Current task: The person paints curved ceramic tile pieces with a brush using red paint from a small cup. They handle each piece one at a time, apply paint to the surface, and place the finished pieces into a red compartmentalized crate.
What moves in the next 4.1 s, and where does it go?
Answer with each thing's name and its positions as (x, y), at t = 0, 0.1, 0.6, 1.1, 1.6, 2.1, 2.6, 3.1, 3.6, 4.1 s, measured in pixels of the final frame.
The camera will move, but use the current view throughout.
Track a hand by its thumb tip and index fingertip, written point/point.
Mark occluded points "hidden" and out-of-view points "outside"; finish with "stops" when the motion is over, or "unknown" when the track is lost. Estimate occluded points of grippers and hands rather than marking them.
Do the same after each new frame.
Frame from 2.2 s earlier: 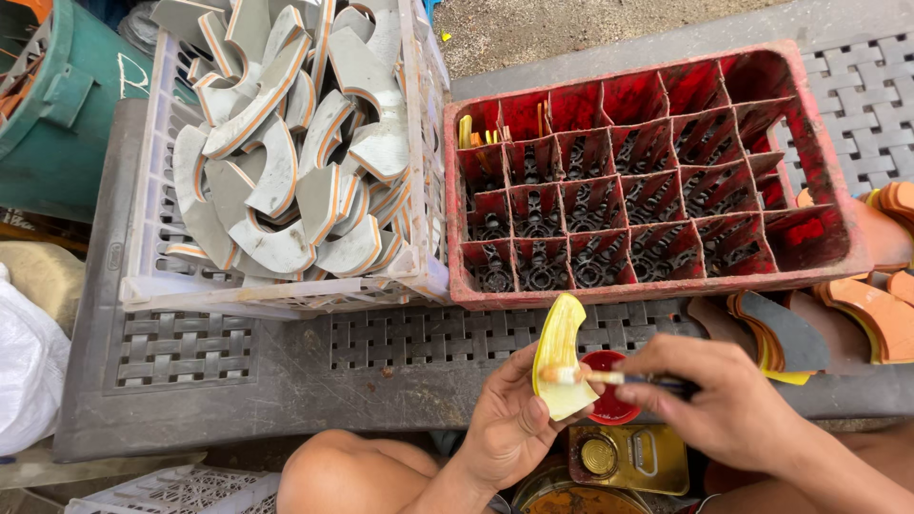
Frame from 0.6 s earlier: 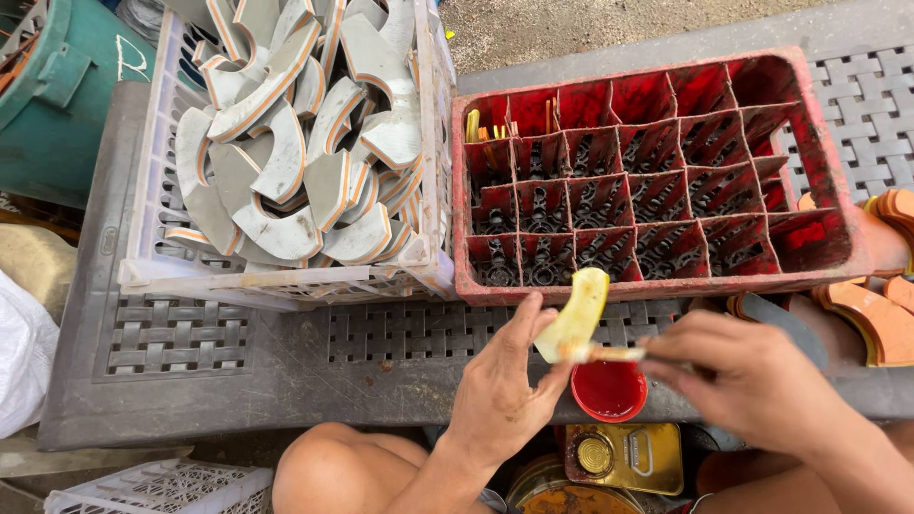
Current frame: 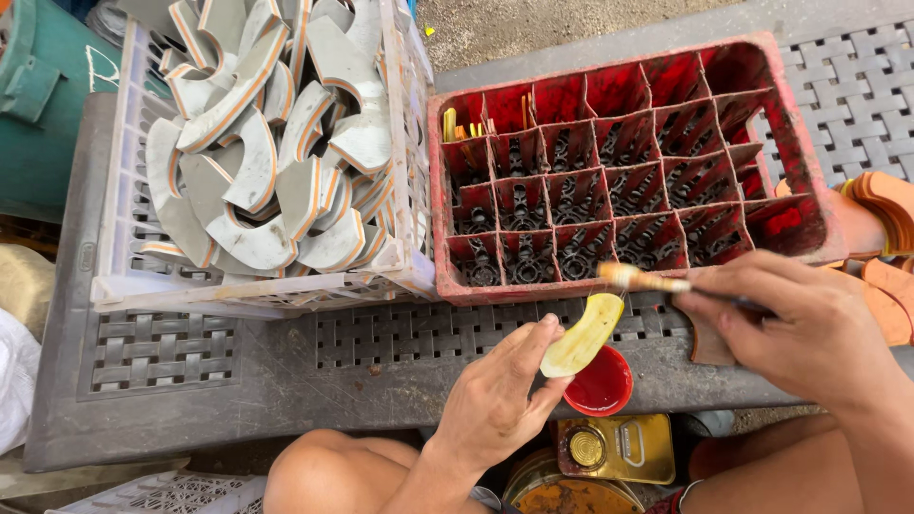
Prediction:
toothbrush with blue and white handle: (677, 286) (662, 318) (622, 407) (628, 355) (630, 310) (639, 305) (614, 355) (627, 315) (645, 306) (638, 317)
yellow curved pieces: (584, 337) (582, 338) (575, 383) (537, 341) (566, 373) (562, 370) (552, 370) (550, 318) (557, 324) (572, 339)
left hand: (571, 380)/(549, 315) (572, 382)/(546, 315) (539, 415)/(564, 327) (549, 370)/(566, 337) (548, 404)/(595, 397) (544, 399)/(590, 393) (545, 404)/(589, 388) (540, 353)/(521, 316) (537, 361)/(522, 323) (544, 371)/(539, 332)
right hand: (696, 303)/(702, 279) (682, 335)/(679, 313) (656, 393)/(636, 376) (580, 390)/(589, 339) (654, 328)/(654, 311) (659, 321)/(653, 298) (635, 365)/(621, 346) (652, 333)/(654, 304) (666, 315)/(665, 296) (662, 331)/(662, 313)

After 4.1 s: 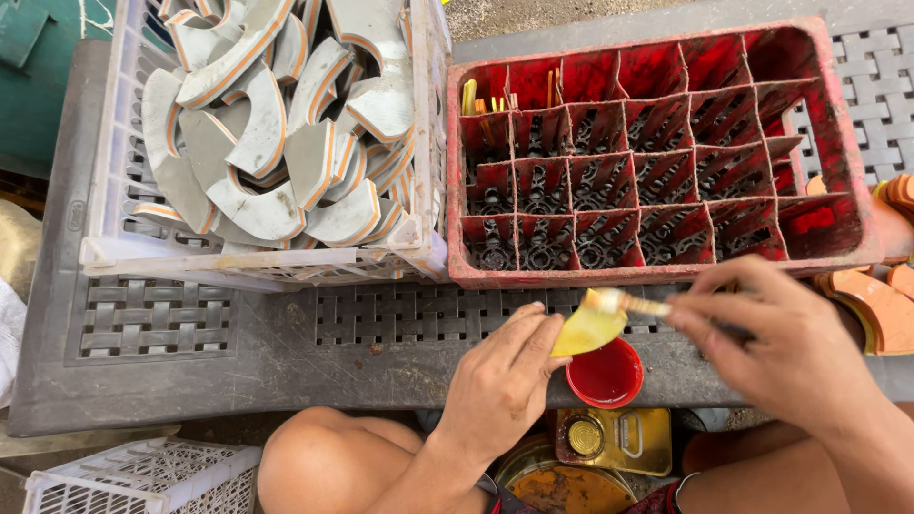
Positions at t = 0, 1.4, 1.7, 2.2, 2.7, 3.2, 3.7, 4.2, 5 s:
toothbrush with blue and white handle: (657, 308) (628, 373) (660, 341) (699, 376) (625, 21) (533, 60) (533, 87) (536, 70) (716, 336)
yellow curved pieces: (588, 327) (545, 328) (527, 328) (516, 328) (524, 77) (532, 102) (538, 118) (540, 92) (540, 92)
left hand: (556, 358)/(555, 318) (544, 364)/(574, 328) (532, 355)/(562, 327) (519, 355)/(554, 311) (592, 412)/(618, 393) (588, 399)/(605, 400) (594, 406)/(609, 407) (598, 416)/(611, 413) (627, 466)/(625, 448)
right hand: (682, 324)/(683, 306) (563, 409)/(586, 384) (582, 381)/(596, 351) (579, 362)/(592, 333) (569, 80)/(568, 43) (545, 99)/(557, 71) (555, 102)/(554, 91) (549, 89)/(546, 62) (722, 348)/(731, 319)

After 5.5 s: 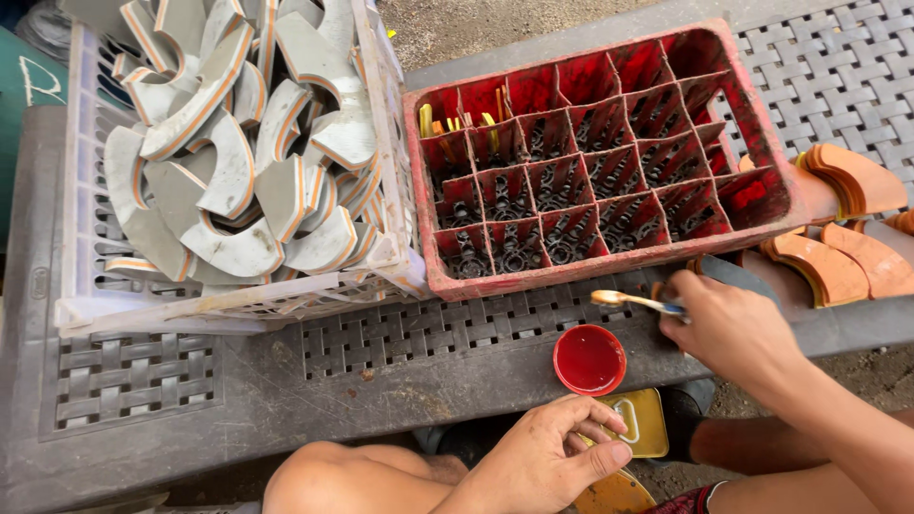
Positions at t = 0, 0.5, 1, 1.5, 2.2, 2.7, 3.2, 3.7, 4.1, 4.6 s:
toothbrush with blue and white handle: (646, 303) (689, 295) (585, 250) (644, 276) (650, 236) (683, 225) (630, 337) (631, 361) (632, 378) (645, 430)
orange and brown curved pieces: (631, 336) (586, 373) (572, 375) (542, 329) (567, 276) (591, 295) (458, 298) (503, 306) stops
red compartment crate: (594, 161) (594, 161) (589, 135) (590, 127) stops
left hand: (624, 456)/(617, 436) (573, 385)/(593, 374) (563, 386)/(575, 387) (549, 354)/(545, 343) (580, 302)/(570, 290) (599, 342)/(583, 310) (481, 339)/(460, 321) (521, 356)/(499, 335) (518, 355)/(499, 336) (524, 349)/(501, 321)
right hand: (665, 320)/(681, 293) (607, 358)/(605, 293) (597, 253)/(582, 227) (582, 328)/(575, 307) (597, 277)/(597, 232) (616, 265)/(598, 235) (635, 369)/(649, 331) (665, 385)/(646, 359) (667, 402)/(651, 379) (679, 427)/(671, 424)

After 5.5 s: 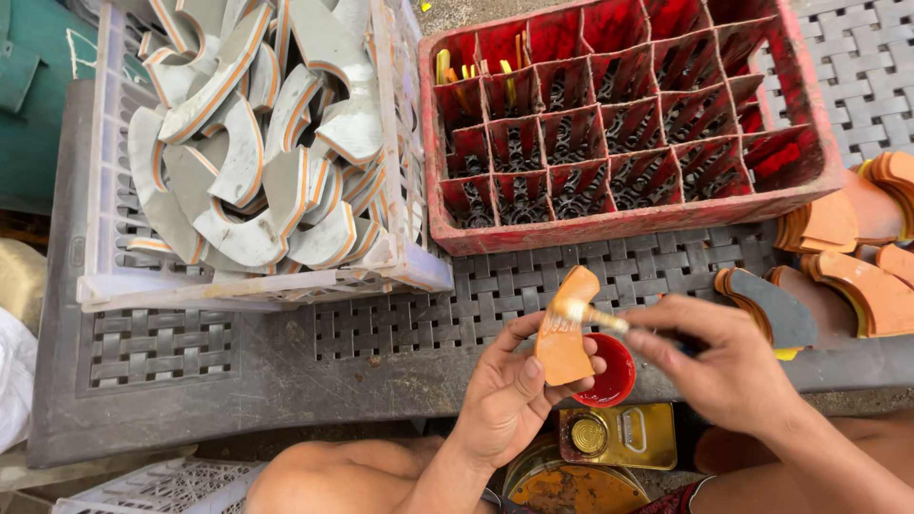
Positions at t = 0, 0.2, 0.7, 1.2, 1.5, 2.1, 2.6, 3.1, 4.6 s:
toothbrush with blue and white handle: (617, 324) (611, 329) (606, 328) (664, 256) (620, 305) (596, 346) (637, 293) (583, 355) (656, 387)
orange and brown curved pieces: (564, 328) (558, 327) (549, 329) (544, 334) (548, 317) (552, 320) (555, 334) (538, 317) (550, 348)
left hand: (535, 362)/(552, 317) (528, 362)/(543, 315) (519, 371)/(531, 320) (518, 379)/(533, 324) (549, 362)/(517, 311) (551, 368)/(512, 328) (547, 378)/(518, 329) (542, 366)/(495, 331) (567, 385)/(570, 331)
right hand: (637, 339)/(629, 318) (629, 345)/(623, 324) (627, 338)/(621, 316) (672, 279)/(673, 254) (654, 324)/(650, 302) (633, 356)/(623, 332) (663, 320)/(659, 296) (619, 361)/(614, 344) (583, 396)/(611, 358)

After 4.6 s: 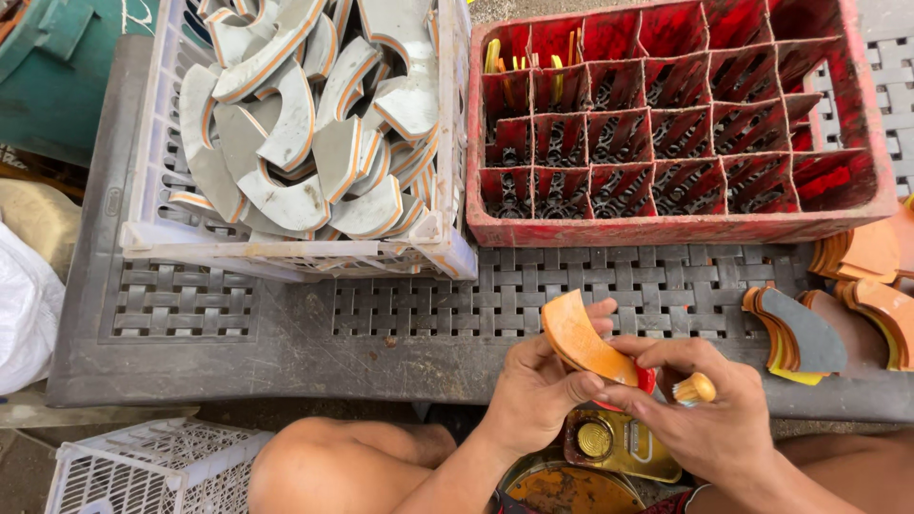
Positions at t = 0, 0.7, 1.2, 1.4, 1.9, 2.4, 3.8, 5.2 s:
toothbrush with blue and white handle: (688, 391) (655, 371) (663, 405) (671, 430) (669, 341) (648, 341) (662, 342) (690, 300)
orange and brown curved pieces: (581, 341) (504, 311) (517, 309) (522, 313) (580, 353) (587, 376) (569, 347) (612, 346)
left hand: (600, 379)/(605, 326) (504, 326)/(530, 307) (519, 326)/(543, 309) (523, 329)/(549, 312) (562, 364)/(603, 362) (570, 392)/(617, 389) (550, 357)/(585, 352) (616, 392)/(599, 332)
right hand: (609, 393)/(643, 357) (700, 400)/(691, 375) (707, 430)/(699, 417) (718, 433)/(710, 429) (708, 372)/(695, 356) (669, 349)/(666, 327) (682, 356)/(683, 336) (626, 357)/(616, 308)

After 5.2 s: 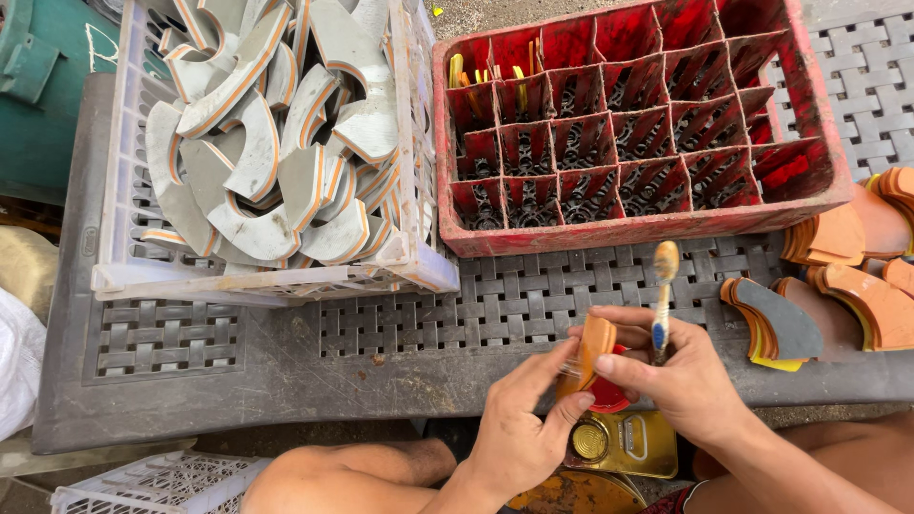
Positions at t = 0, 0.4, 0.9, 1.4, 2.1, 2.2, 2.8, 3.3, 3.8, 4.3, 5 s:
toothbrush with blue and white handle: (663, 303) (637, 306) (593, 362) (638, 304) (608, 339) (603, 330) (584, 353) (630, 285) (585, 345) (657, 326) (681, 331)
orange and brown curved pieces: (590, 353) (564, 338) (557, 324) (572, 341) (539, 318) (534, 316) (548, 319) (544, 321) (537, 314) (523, 312) (536, 320)
left hand: (595, 398)/(575, 340) (549, 380)/(536, 337) (533, 367)/(522, 325) (538, 378)/(537, 339) (528, 361)/(507, 325) (523, 359)/(502, 323) (535, 363)/(515, 327) (535, 364)/(516, 329) (530, 357)/(506, 323) (517, 349)/(535, 329) (549, 356)/(547, 301)
right hand: (605, 362)/(593, 315) (648, 351)/(640, 297) (624, 380)/(610, 350) (662, 332)/(659, 312) (631, 353)/(623, 332) (633, 346)/(625, 324) (620, 349)/(608, 329) (640, 317)/(637, 296) (614, 347)/(605, 323) (580, 384)/(599, 355) (588, 368)/(596, 334)

